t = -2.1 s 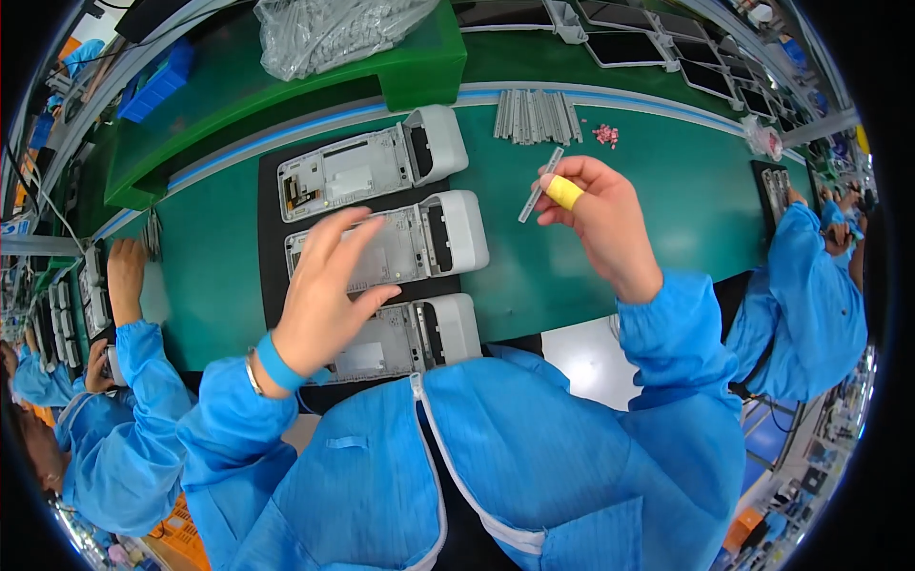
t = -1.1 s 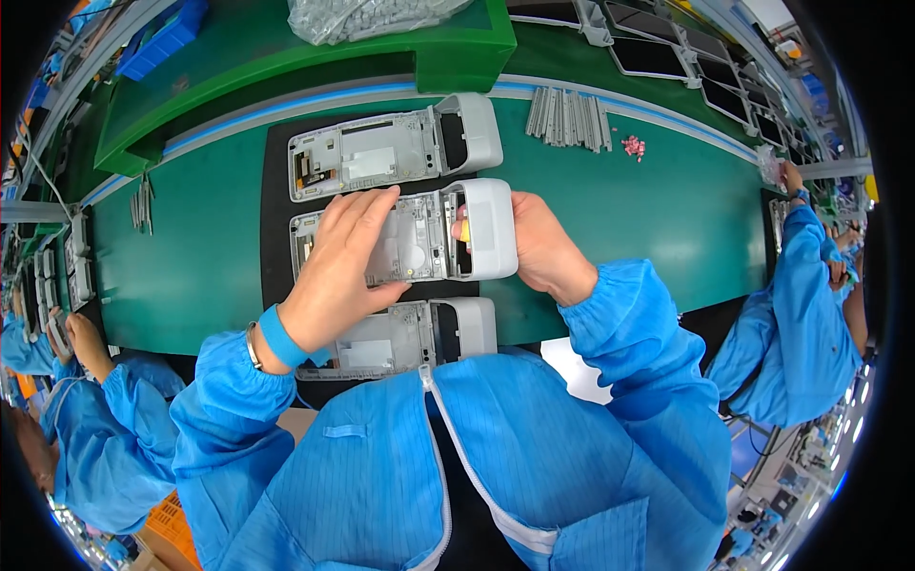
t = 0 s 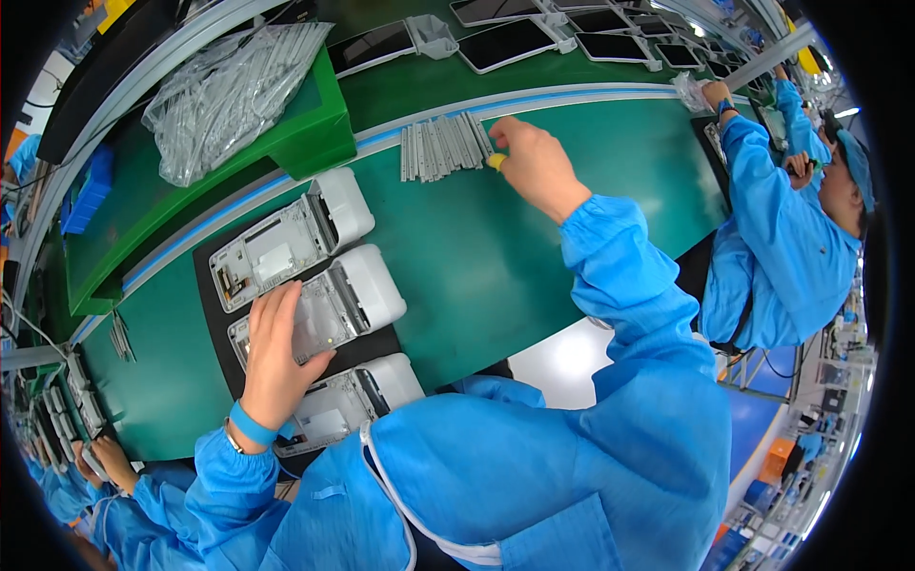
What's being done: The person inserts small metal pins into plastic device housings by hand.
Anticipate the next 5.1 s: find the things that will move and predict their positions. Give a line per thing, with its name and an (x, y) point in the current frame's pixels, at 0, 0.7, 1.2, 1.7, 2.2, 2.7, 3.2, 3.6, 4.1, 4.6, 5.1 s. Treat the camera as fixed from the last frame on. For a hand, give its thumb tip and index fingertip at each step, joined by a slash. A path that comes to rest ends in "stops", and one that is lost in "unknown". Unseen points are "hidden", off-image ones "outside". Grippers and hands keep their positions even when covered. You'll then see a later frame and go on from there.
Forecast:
black foam tray: (303, 317) (303, 317) (303, 317) (303, 317) (303, 317) (303, 317) (303, 317) (303, 317) (308, 325) (304, 342) (310, 361)
grey plastic device housing: (290, 240) (290, 240) (290, 240) (290, 240) (290, 240) (290, 240) (290, 240) (290, 240) (286, 242) (308, 259) (335, 273)
grey plastic device housing: (317, 313) (312, 312) (312, 312) (312, 312) (312, 312) (312, 312) (312, 312) (312, 312) (310, 313) (315, 328) (330, 355)
grey plastic device housing: (347, 404) (347, 404) (347, 404) (347, 404) (338, 406) (335, 413) (332, 409) (334, 406) (337, 400) (321, 410) (315, 438)
thin grey metal pin strip: hidden (516, 126) (366, 390) (493, 318) (434, 359) (382, 393) hidden hidden hidden hidden hidden
left hand: (320, 356)/(299, 286) (284, 364)/(264, 315) (369, 412)/(376, 382) (354, 447)/(302, 395) (350, 429)/(309, 366) (352, 433)/(305, 373) (350, 431)/(297, 371) (355, 428)/(309, 370) (295, 496)/(260, 489) (331, 472)/(335, 455) (306, 491)/(308, 480)
right hand: (506, 153)/(498, 133) (531, 141)/(535, 135) (380, 367)/(358, 356) (501, 302)/(493, 292) (413, 340)/(402, 329) (383, 381)/(374, 365) (374, 385)/(375, 364) (398, 367)/(388, 345) (435, 404)/(419, 355) (457, 231)/(435, 209) (379, 234)/(380, 243)

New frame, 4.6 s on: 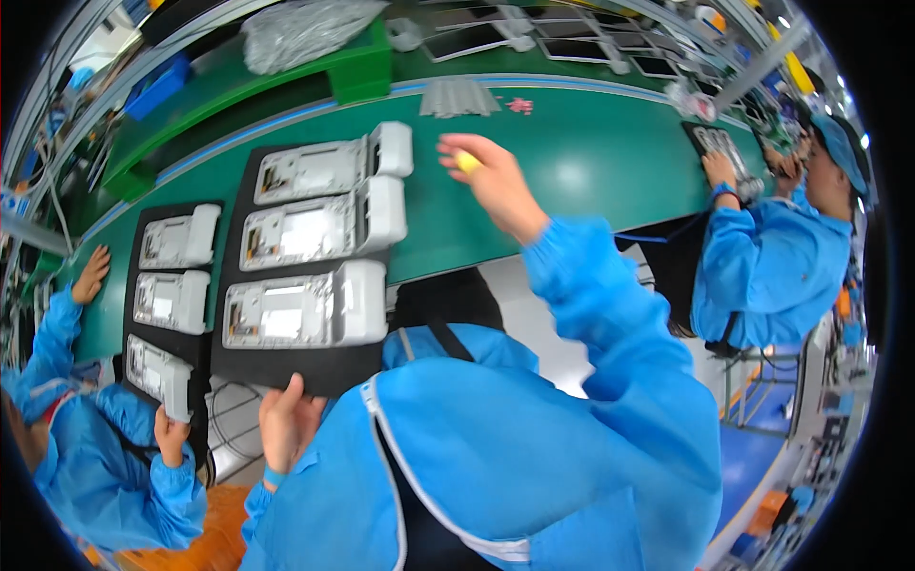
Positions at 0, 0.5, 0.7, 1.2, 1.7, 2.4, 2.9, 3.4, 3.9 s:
black foam tray: (306, 254) (307, 270) (325, 273) (610, 177) (633, 136) (587, 63) stops
grey plastic device housing: (332, 167) (350, 191) (383, 189) (668, 152) (675, 143) (662, 128) (662, 128) (662, 128) hidden
grey plastic device housing: (322, 228) (328, 259) (352, 262) (655, 176) (656, 132) (612, 66) stops
grey plastic device housing: (305, 310) (290, 335) (302, 339) (606, 194) (623, 131) (579, 60) stops
black foam tray: (172, 303) (172, 303) (172, 303) (172, 303) (172, 303) (172, 303) (245, 233) (310, 245) (303, 234)
grey plastic device housing: (159, 375) (159, 375) (159, 375) (159, 375) (159, 375) (159, 375) (240, 306) (336, 308) (331, 293)
left hand: (296, 377)/(305, 366) (263, 400)/(270, 396) (268, 405)/(270, 378) (524, 223)/(524, 205) (580, 154)/(560, 147) (522, 283)/(527, 213) (261, 355)/(267, 351) (379, 343)/(407, 358) (293, 325)/(307, 304)
right hand: (458, 153)/(443, 137) (394, 159)/(394, 171) (441, 173)/(429, 171) (695, 163)/(683, 161) (702, 162)/(703, 156) (668, 79)/(663, 77) (512, 128)/(507, 127) (507, 113)/(507, 107) (437, 128)/(425, 125)

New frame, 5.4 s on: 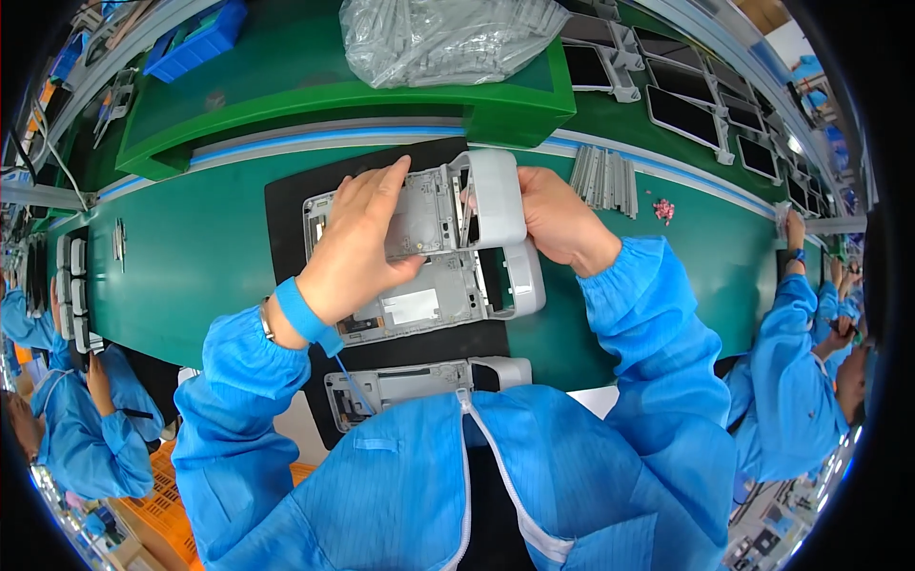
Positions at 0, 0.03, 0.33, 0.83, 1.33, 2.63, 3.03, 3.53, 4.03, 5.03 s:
grey plastic device housing: (415, 211) (414, 211) (414, 210) (419, 214) (402, 197) stops
grey plastic device housing: (432, 294) (432, 294) (432, 294) (432, 294) (432, 294) (432, 294) (436, 282) (441, 286) (440, 292) (429, 274)
thin grey metal pin strip: hidden hidden hidden hidden hidden (497, 340) (565, 260) (483, 282) hidden hidden
left hand: (408, 255)/(409, 157) (407, 255)/(409, 158) (413, 259)/(407, 159) (414, 260)/(412, 160) (392, 236)/(398, 154) (478, 330)/(482, 306) (429, 325)/(441, 248) (425, 332)/(438, 248) (425, 337)/(437, 257) (397, 321)/(394, 245)
right hand: (473, 197)/(463, 191) (471, 198)/(461, 192) (461, 201)/(459, 195) (462, 202)/(462, 197) (646, 204)/(644, 192) (506, 344)/(501, 332) (573, 255)/(570, 245) (499, 279)/(486, 260) (482, 293)/(483, 272) (625, 210)/(630, 201)

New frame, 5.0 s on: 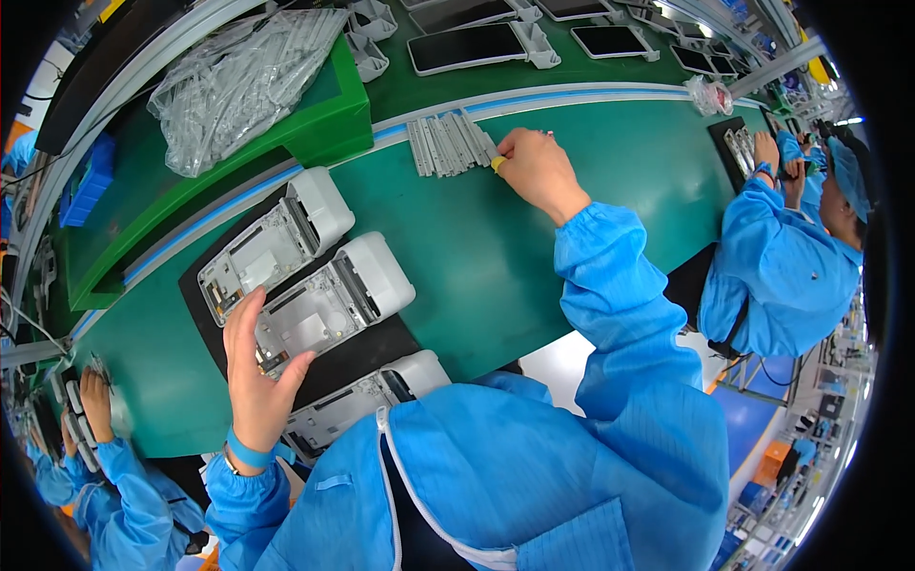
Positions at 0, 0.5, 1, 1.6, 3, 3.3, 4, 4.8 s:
thin grey metal pin strip: (489, 148) (490, 202) (386, 393) (387, 334) (402, 393) hidden hidden hidden
left hand: (304, 359)/(264, 296) (298, 370)/(269, 322) (366, 381)/(386, 367) (384, 355)/(374, 324) unknown
right hand: (502, 162)/(506, 151) (496, 210)/(488, 191) (420, 386)/(394, 406) (393, 322)/(385, 306) (403, 386)/(395, 369) (401, 390)/(395, 370) (418, 363)/(411, 338) (587, 164)/(583, 151)

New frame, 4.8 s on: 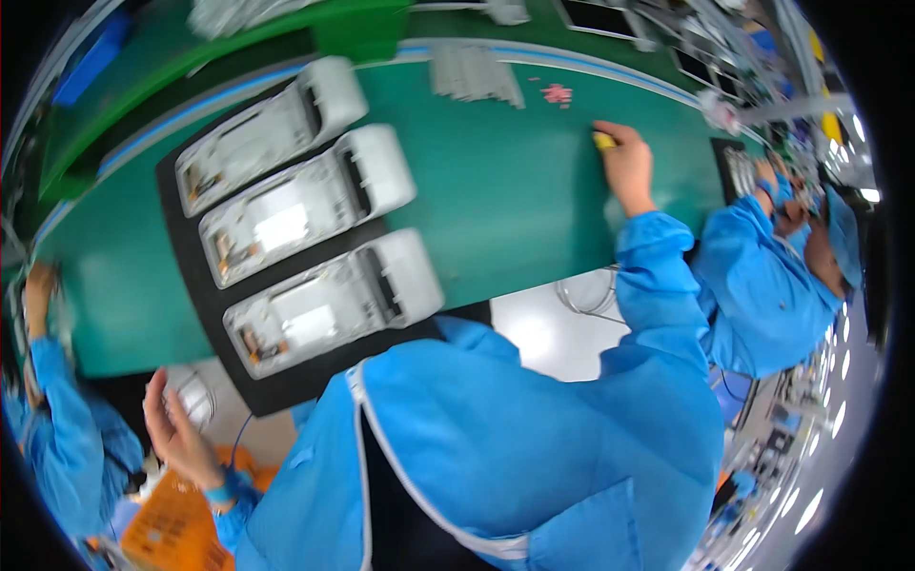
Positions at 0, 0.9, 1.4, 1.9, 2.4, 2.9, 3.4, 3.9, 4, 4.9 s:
black foam tray: (286, 240) (286, 240) (286, 240) (286, 240) (309, 240) (302, 255) (314, 252) stops
grey plastic device housing: (269, 134) (269, 134) (269, 134) (269, 134) (277, 125) (207, 191) (209, 217) stops
grey plastic device housing: (305, 207) (305, 207) (305, 207) (305, 207) (315, 190) (275, 205) (284, 210) stops
grey plastic device housing: (332, 303) (332, 303) (332, 303) (332, 303) (342, 288) (353, 249) (382, 227) stops
left hand: (168, 395)/(157, 377) (148, 345)/(133, 325) (174, 347)/(161, 326) (306, 378)/(279, 293) (256, 375)/(242, 345) (349, 384)/(344, 367) (376, 392)/(382, 352) (372, 320)/(390, 311) (374, 316)/(392, 310) (380, 310)/(375, 296)
right hand: (601, 135)/(600, 123) (594, 117)/(590, 112) (605, 122)/(606, 112) (486, 287)/(467, 267) (471, 271)/(465, 274) (459, 154)/(453, 146) (416, 359)/(411, 350) (395, 334)/(390, 312) (395, 329)/(389, 304) (398, 308)/(397, 294)

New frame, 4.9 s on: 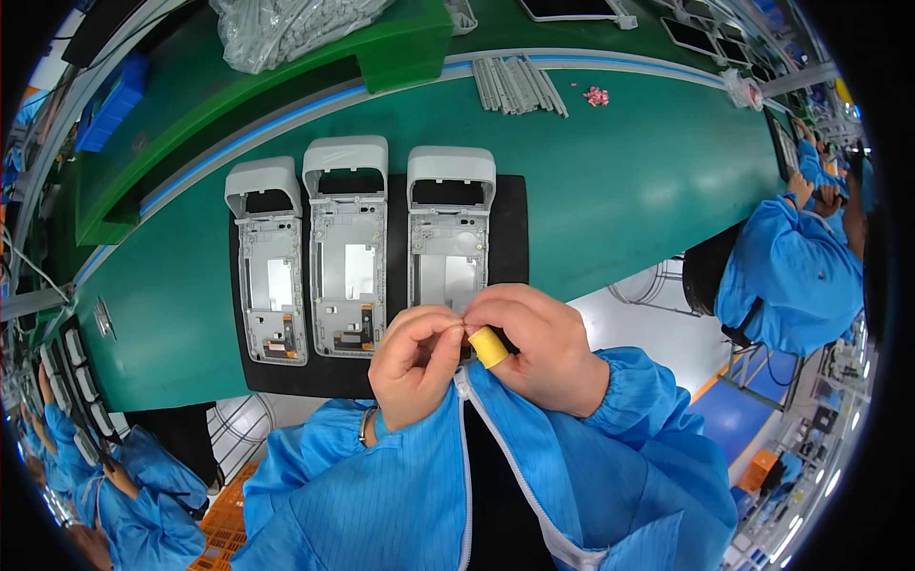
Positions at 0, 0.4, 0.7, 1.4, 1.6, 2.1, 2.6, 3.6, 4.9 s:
black foam tray: (377, 285) (377, 285) (377, 285) (377, 285) (377, 285) (377, 285) (377, 285) (377, 285) (393, 274)
grey plastic device housing: (267, 261) (267, 261) (267, 261) (267, 261) (267, 261) (267, 261) (267, 261) hidden (318, 320)
left hand: (458, 333)/(453, 320) (453, 357)/(441, 333) (435, 392)/(436, 370) (431, 392)/(424, 368) (386, 399)/(376, 387) (244, 374)/(231, 361) (284, 258)/(278, 256) (373, 261)/(386, 264) (401, 376)/(406, 353)
right hand: (478, 330)/(478, 318) (522, 278)/(517, 264) (520, 271)/(508, 257) (501, 266)/(493, 255) (524, 259)/(516, 250) (625, 219)/(625, 209) (680, 142)/(680, 135) (674, 117)/(666, 107) (603, 397)/(596, 385)

